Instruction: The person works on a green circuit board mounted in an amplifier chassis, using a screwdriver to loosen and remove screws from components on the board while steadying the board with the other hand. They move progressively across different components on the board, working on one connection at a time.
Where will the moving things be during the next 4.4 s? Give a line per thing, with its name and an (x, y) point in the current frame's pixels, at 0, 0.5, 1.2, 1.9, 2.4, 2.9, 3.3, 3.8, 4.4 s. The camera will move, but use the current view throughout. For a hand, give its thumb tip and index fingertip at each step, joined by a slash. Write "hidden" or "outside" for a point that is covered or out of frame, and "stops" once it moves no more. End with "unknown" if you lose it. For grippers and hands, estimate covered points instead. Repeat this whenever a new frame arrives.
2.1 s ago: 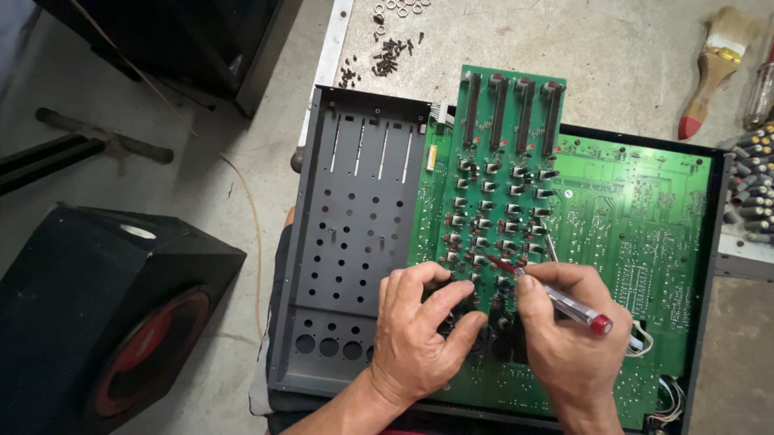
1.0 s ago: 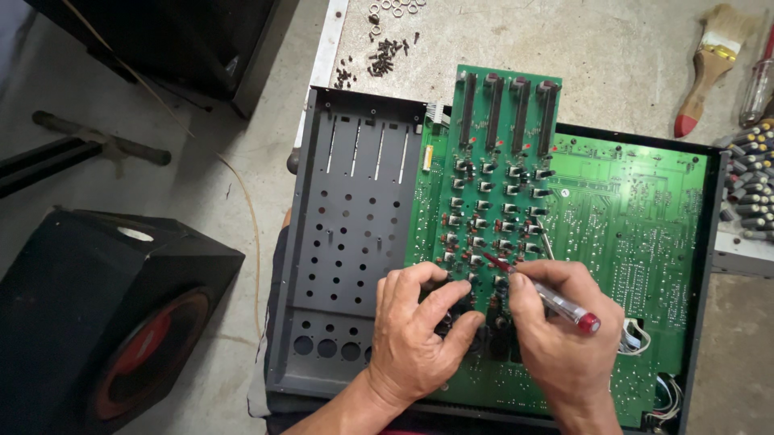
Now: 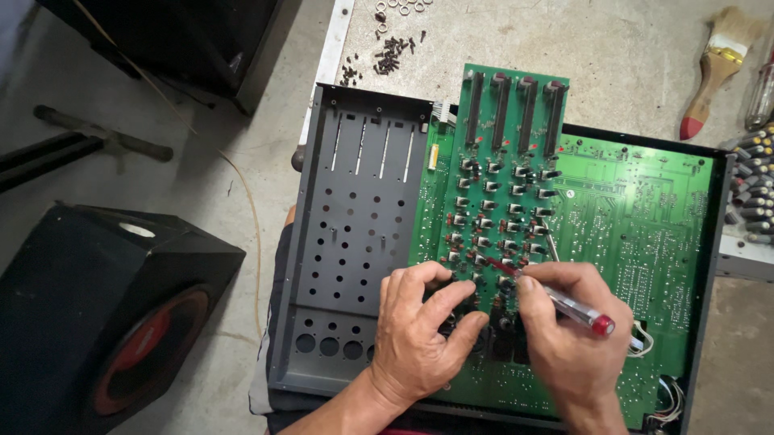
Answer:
clear-handled screwdriver with red shaft and cap: (550, 295) (543, 277) (557, 285) (539, 280) (536, 273) (545, 289) (528, 290) (525, 286) (517, 284)
left hand: (484, 319)/(469, 285) (483, 319)/(469, 286) (483, 319)/(468, 285) (485, 318)/(461, 293) (484, 316)/(460, 292) (487, 317)/(462, 292) (484, 317)/(462, 292) (482, 317)/(448, 280) (483, 316)/(448, 275)
right hand: (527, 280)/(533, 272) (517, 267)/(526, 261) (533, 270)/(537, 263) (513, 271)/(520, 262) (509, 263)/(515, 257) (524, 281)/(535, 266) (507, 282)/(518, 269) (503, 278)/(514, 265) (494, 277)/(503, 266)

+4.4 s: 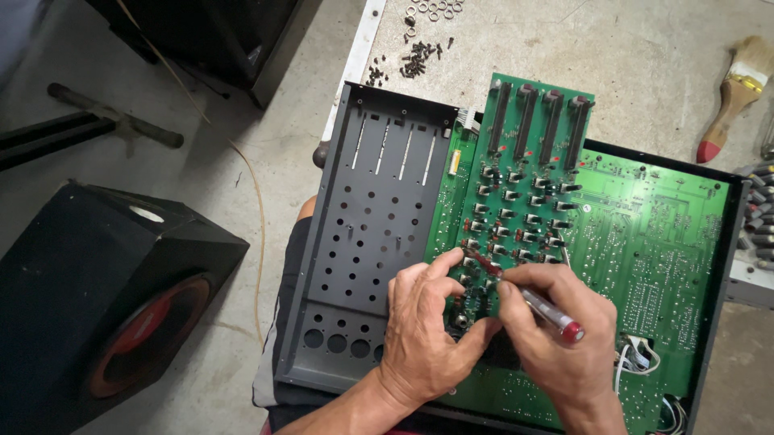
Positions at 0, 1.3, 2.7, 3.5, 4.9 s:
clear-handled screwdriver with red shaft and cap: (526, 295) (539, 292) (488, 300) (554, 327) (522, 320)
left hand: (490, 324)/(458, 281) (491, 326)/(459, 285) (483, 321)/(452, 247) (492, 324)/(452, 271) (487, 322)/(456, 273)
right hand: (503, 286)/(513, 275) (516, 282)/(524, 272) (468, 297)/(477, 279) (535, 312)/(549, 303) (502, 313)/(507, 301)

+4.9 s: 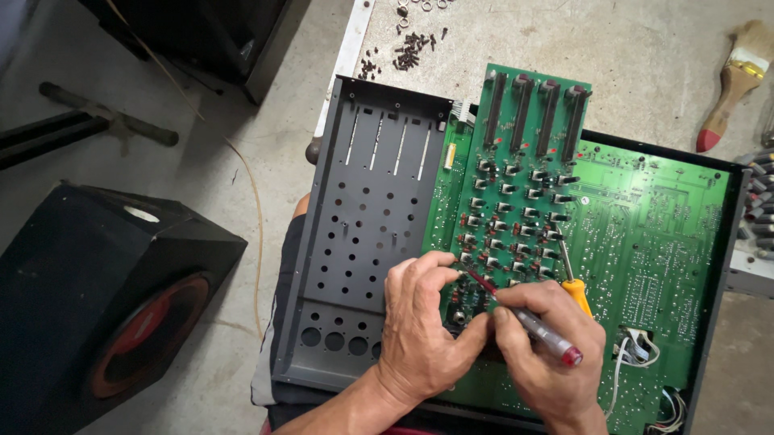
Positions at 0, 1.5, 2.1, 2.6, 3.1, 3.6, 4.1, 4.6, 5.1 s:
clear-handled screwdriver with red shaft and cap: (521, 314) (508, 320) (515, 319) (509, 317) (509, 325) (504, 318) (509, 317) (538, 330) (522, 334)
right hand: (501, 307)/(505, 295) (488, 310)/(489, 296) (496, 312)/(501, 301) (488, 311)/(492, 296) (491, 319)/(494, 302) (483, 310)/(485, 296) (491, 308)/(494, 294) (518, 320)/(524, 308) (503, 323)/(512, 308)

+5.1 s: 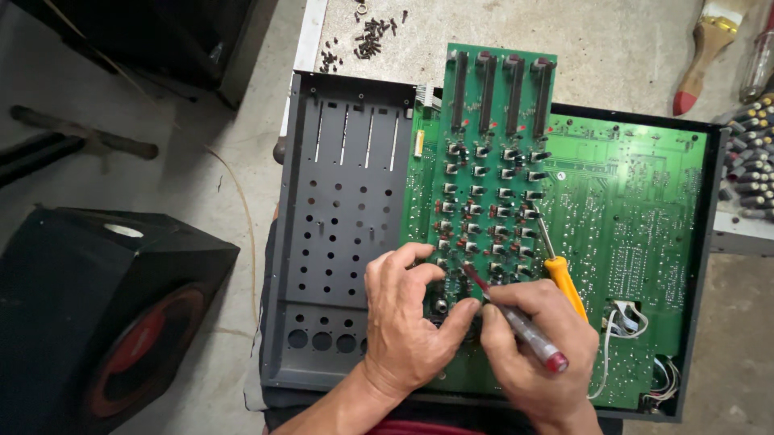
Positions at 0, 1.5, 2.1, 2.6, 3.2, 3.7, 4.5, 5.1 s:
clear-handled screwdriver with red shaft and cap: (512, 315) (530, 315) (500, 326) (499, 319) (501, 313) (521, 293) (515, 307) (522, 278)
right hand: (492, 306)/(499, 290) (510, 304)/(523, 292) (482, 311)/(496, 300) (479, 305)/(493, 292) (480, 301)/(498, 287) (498, 285)/(515, 275) (494, 294)/(513, 282) (500, 268)/(514, 261)

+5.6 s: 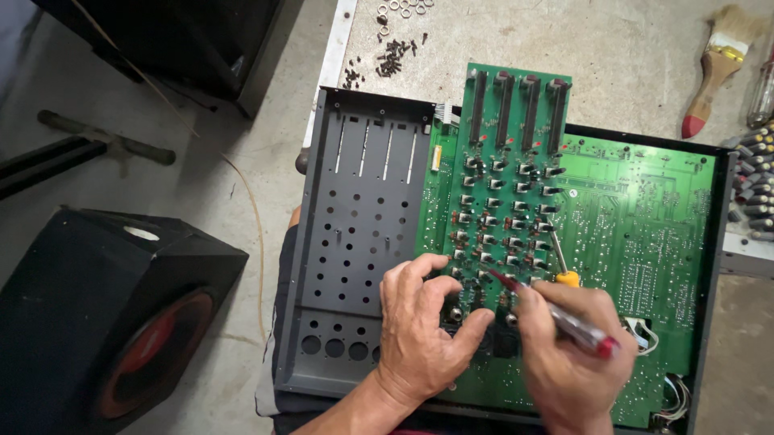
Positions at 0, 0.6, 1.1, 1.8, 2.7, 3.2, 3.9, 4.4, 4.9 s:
clear-handled screwdriver with red shaft and cap: (549, 311) (549, 324) (546, 318) (553, 324) (542, 326) (537, 326) (534, 330) (542, 336) (529, 340)
left hand: (488, 315)/(455, 281) (484, 314)/(456, 281) (484, 316)/(459, 286) (482, 317)/(460, 287) outside/(528, 401) outside outside (474, 354)/(459, 291) (476, 322)/(452, 263)
right hand: (527, 293)/(541, 286) (527, 311)/(540, 299) (523, 306)/(537, 295) (529, 306)/(542, 298) (518, 316)/(519, 293) (513, 314)/(513, 295) (513, 319)/(515, 299) (513, 312)/(523, 300) (508, 311)/(520, 302)

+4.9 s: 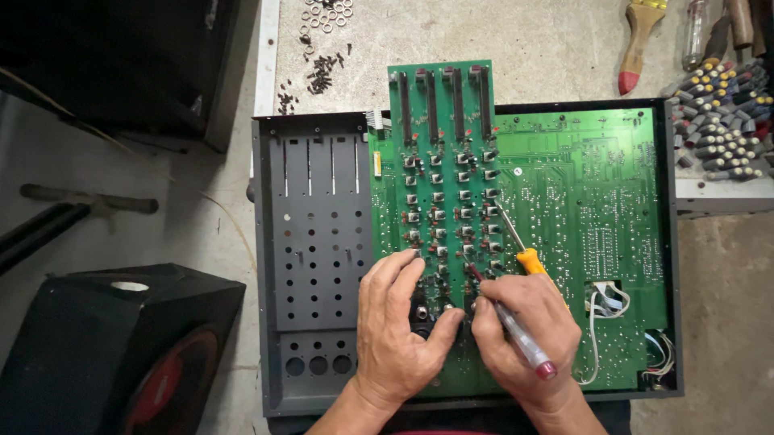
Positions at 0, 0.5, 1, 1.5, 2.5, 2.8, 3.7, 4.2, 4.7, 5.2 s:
clear-handled screwdriver with red shaft and cap: (507, 320) (504, 317) (512, 318) (496, 321) (520, 311) (595, 309) (541, 254) (524, 244) stops
left hand: (457, 312)/(418, 259) (459, 313)/(420, 260) (460, 313)/(421, 261) (459, 311)/(423, 260) (464, 313)/(423, 261) (459, 314)/(409, 256) (454, 308)/(397, 243) (456, 308)/(402, 244) (457, 308)/(403, 244) unknown
right hand: (484, 295)/(490, 285) (480, 290)/(488, 279) (487, 290)/(495, 283) (477, 291)/(484, 280) (493, 288)/(499, 278) (555, 280)/(568, 268) (512, 252)/(513, 236) (496, 242)/(498, 230) stops

